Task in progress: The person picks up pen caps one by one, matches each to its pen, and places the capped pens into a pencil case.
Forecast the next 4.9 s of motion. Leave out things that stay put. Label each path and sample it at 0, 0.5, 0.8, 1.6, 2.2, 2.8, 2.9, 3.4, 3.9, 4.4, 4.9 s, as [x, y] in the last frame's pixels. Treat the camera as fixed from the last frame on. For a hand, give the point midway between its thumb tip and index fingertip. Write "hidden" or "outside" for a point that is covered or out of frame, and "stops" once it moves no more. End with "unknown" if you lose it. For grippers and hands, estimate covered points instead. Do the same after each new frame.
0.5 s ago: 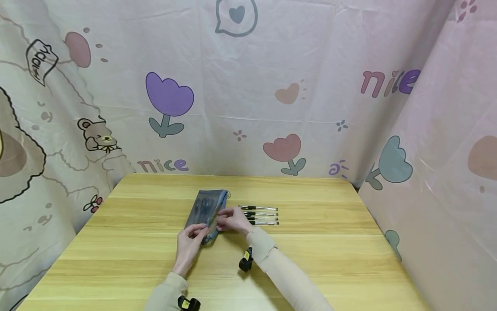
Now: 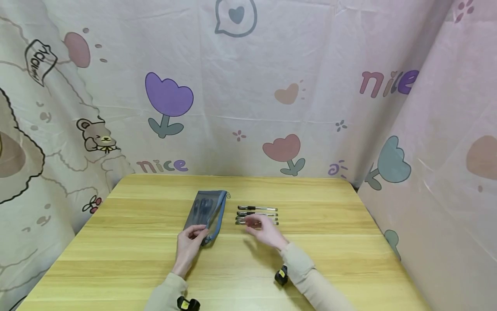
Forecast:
right hand: [239, 227] [260, 226] [259, 228] [255, 231] [254, 230] [253, 226] [253, 226] [253, 225] stops

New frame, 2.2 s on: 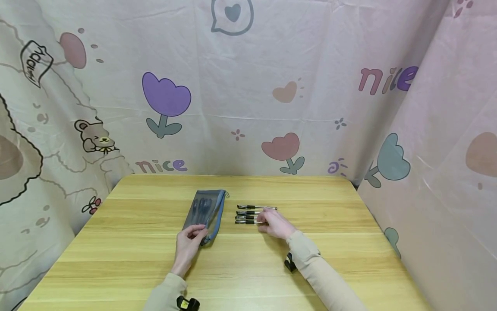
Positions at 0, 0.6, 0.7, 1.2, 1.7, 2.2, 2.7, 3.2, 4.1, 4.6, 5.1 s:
black capped gel pen: [256, 222] [256, 222] [256, 222] [256, 221] [256, 221] [256, 220] [254, 217] [252, 212] [250, 206] [245, 209] [229, 213]
right hand: [253, 229] [252, 226] [252, 226] [252, 225] [252, 225] [251, 225] [249, 222] [246, 215] [244, 212] [238, 212] [223, 217]

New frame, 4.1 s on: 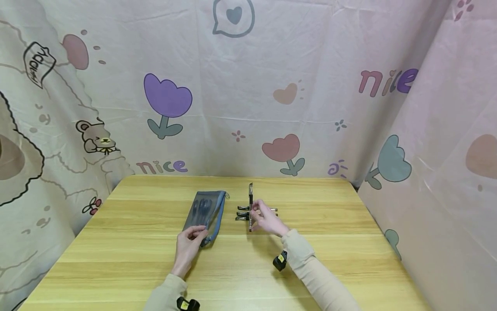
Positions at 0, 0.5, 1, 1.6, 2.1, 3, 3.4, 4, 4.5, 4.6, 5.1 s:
black capped gel pen: [251, 207] [245, 210] [230, 214] [219, 217] hidden hidden hidden hidden hidden hidden hidden
black capped gel pen: [256, 219] [256, 219] [256, 219] [256, 219] [256, 219] [257, 218] [256, 219] [253, 215] [247, 213] [245, 212] [240, 212]
right hand: [245, 212] [239, 213] [224, 217] [209, 222] [211, 222] [253, 222] [252, 222] [248, 220] [241, 216] [240, 216] [234, 216]

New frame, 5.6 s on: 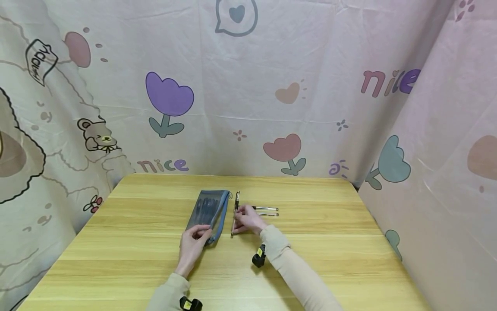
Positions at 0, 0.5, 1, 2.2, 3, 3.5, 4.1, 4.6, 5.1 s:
black capped gel pen: [235, 214] [229, 216] [225, 217] hidden hidden hidden hidden hidden hidden
right hand: [228, 217] [223, 217] [217, 219] [251, 215] [253, 218] [251, 217] [249, 213] [248, 210] [244, 212]

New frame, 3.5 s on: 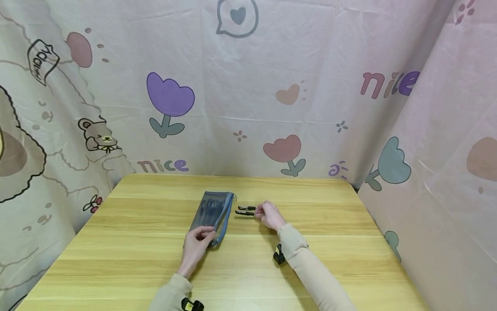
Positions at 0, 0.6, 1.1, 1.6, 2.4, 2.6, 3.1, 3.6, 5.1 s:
black capped gel pen: [256, 213] [254, 210] [254, 208] [251, 211] [233, 216] [228, 217] hidden hidden hidden
right hand: [251, 218] [248, 213] [247, 210] [244, 212] [226, 219] [220, 220] [216, 221] [216, 220] [255, 211]

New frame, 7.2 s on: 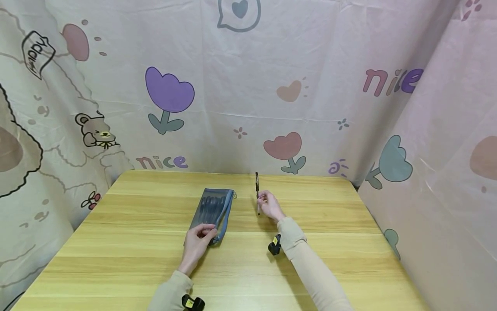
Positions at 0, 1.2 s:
black capped gel pen: [258, 194] [232, 212]
right hand: [253, 201] [224, 215]

